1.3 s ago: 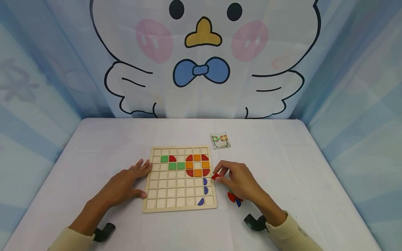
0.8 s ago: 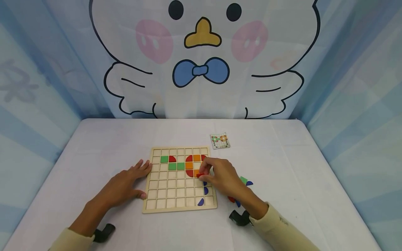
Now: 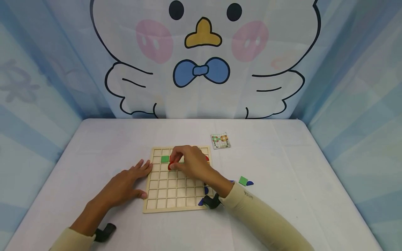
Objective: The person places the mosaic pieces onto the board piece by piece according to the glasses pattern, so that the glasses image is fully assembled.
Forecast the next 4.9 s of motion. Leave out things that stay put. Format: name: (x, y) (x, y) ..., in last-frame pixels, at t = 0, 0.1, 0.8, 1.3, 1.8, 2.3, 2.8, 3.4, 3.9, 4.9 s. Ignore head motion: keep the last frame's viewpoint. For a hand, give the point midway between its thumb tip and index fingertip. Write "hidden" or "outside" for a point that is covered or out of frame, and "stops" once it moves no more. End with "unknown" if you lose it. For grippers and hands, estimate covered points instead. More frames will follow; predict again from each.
red quarter-circle tile: (170, 166) (169, 165) (156, 159) stops
green square tile: (243, 181) (243, 181) (243, 181) (243, 181) (243, 181) (243, 181) (243, 181) (241, 180) (237, 180) (198, 169)
right hand: (171, 165) (169, 163) (160, 156) (160, 158) (171, 159) (206, 163) (237, 169) (242, 178) (239, 178) (202, 168)

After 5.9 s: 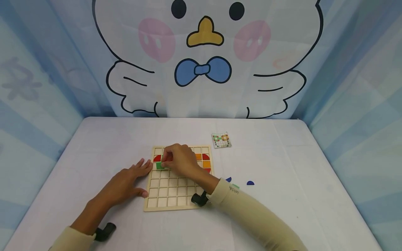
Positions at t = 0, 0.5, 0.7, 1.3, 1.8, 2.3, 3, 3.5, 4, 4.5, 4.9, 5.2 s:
right hand: (164, 163) (160, 162) (161, 163) (170, 167) (197, 168) (222, 173) (239, 190) (240, 195) (239, 194) (238, 194) (237, 195) (235, 191)

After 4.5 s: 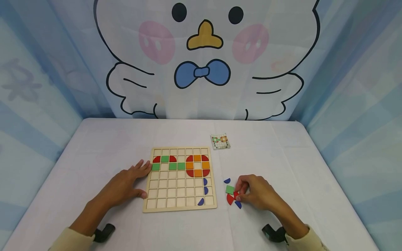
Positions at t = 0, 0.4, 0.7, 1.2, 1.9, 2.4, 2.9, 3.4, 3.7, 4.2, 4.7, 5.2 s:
red quarter-circle tile: (237, 195) (237, 196) (235, 190) (221, 185) (194, 183) (171, 180) (157, 174) stops
right hand: (237, 195) (236, 195) (234, 192) (221, 185) (195, 183) (174, 179) (160, 173) (159, 171) (160, 168) (175, 170) (202, 170) (223, 178)

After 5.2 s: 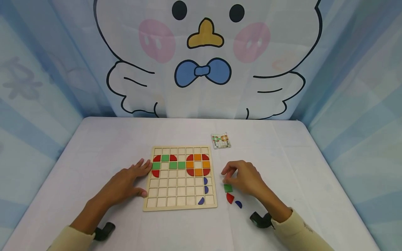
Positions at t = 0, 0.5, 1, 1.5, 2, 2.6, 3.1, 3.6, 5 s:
green square tile: (228, 188) (228, 188) (225, 187) (209, 179) (185, 175) (167, 174) stops
right hand: (224, 177) (229, 188) (227, 186) (210, 178) (189, 174) (171, 172) (167, 172) (166, 173) (212, 171)

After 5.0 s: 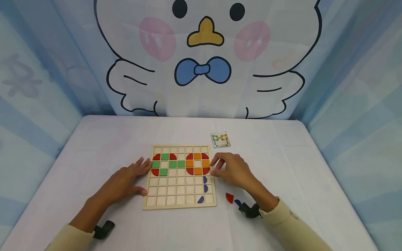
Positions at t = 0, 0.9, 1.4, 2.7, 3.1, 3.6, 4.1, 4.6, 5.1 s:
red quarter-circle tile: (229, 198) (229, 198) (230, 197) (212, 182) (203, 181) (186, 178) (174, 171) stops
right hand: (212, 170) (228, 194) (228, 195) (211, 180) (204, 181) (188, 176) (176, 170) stops

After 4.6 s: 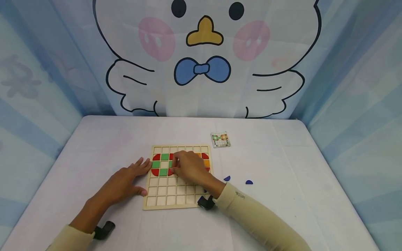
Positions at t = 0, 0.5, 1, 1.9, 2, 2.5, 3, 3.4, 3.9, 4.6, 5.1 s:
blue semicircle tile: (227, 178) (227, 178) (227, 178) (227, 178) (227, 178) (227, 176) (228, 177) (221, 177) (202, 176) (174, 176) (158, 177)
right hand: (174, 169) (174, 168) (180, 169) (222, 166) (225, 167) (228, 176) (229, 179) (221, 179) (202, 179) (174, 177) (160, 177)

